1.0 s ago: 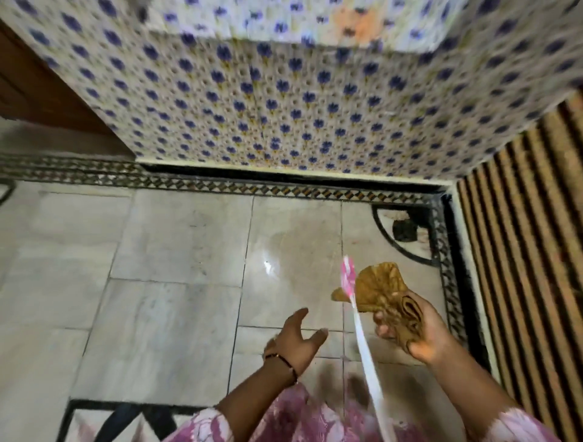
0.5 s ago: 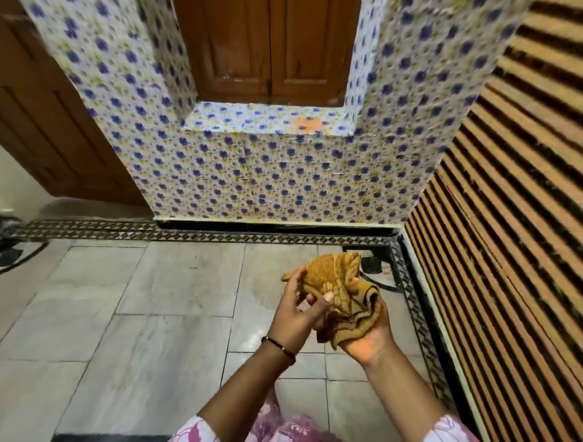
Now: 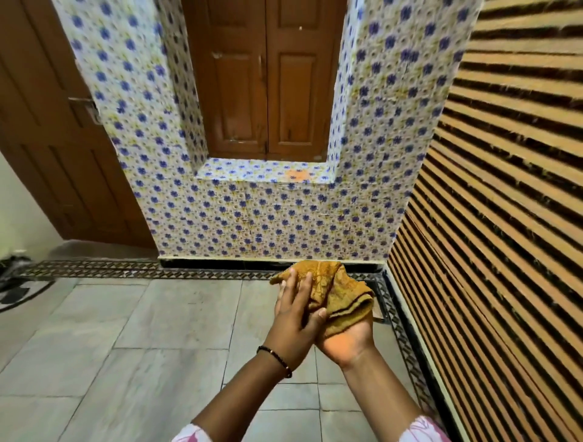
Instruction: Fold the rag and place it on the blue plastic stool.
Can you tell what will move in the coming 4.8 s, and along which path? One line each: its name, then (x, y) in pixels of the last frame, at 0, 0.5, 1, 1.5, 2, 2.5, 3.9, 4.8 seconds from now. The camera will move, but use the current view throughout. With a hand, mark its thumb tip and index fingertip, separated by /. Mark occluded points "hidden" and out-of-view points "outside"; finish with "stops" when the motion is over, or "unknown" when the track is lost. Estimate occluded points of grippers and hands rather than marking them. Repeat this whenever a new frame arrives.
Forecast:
mustard-yellow patterned rag: (333, 293) (297, 289) (259, 293) (252, 309) (282, 281) (292, 274) (272, 295) (277, 280)
left hand: (329, 311)/(303, 268) (256, 267)/(267, 265) (267, 225)/(286, 219) (246, 235)/(266, 230) (210, 260)/(200, 258) (204, 197)/(215, 198) (246, 215)/(261, 210) (262, 228)/(276, 239)
right hand: (350, 285)/(310, 278) (304, 283)/(284, 269) (290, 270)/(286, 260) (278, 313)/(278, 304) (350, 224)/(342, 225) (379, 205)/(380, 211) (300, 260)/(293, 253) (307, 254)/(287, 257)

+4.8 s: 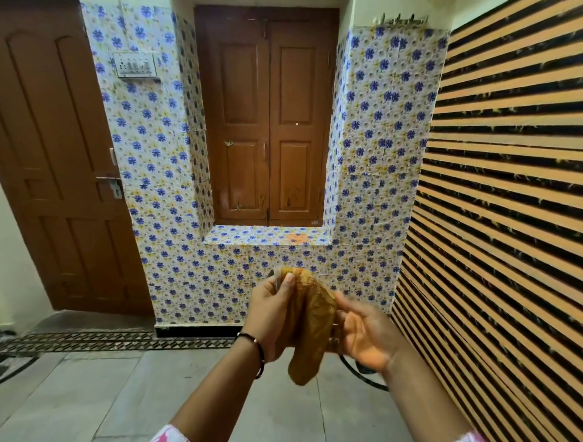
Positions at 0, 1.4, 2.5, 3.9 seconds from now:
mustard-yellow patterned rag: (308, 319) (317, 388) hidden hidden
left hand: (294, 276)/(306, 284) (297, 335)/(294, 348) unknown
right hand: (330, 296)/(312, 300) (338, 383)/(334, 373) unknown

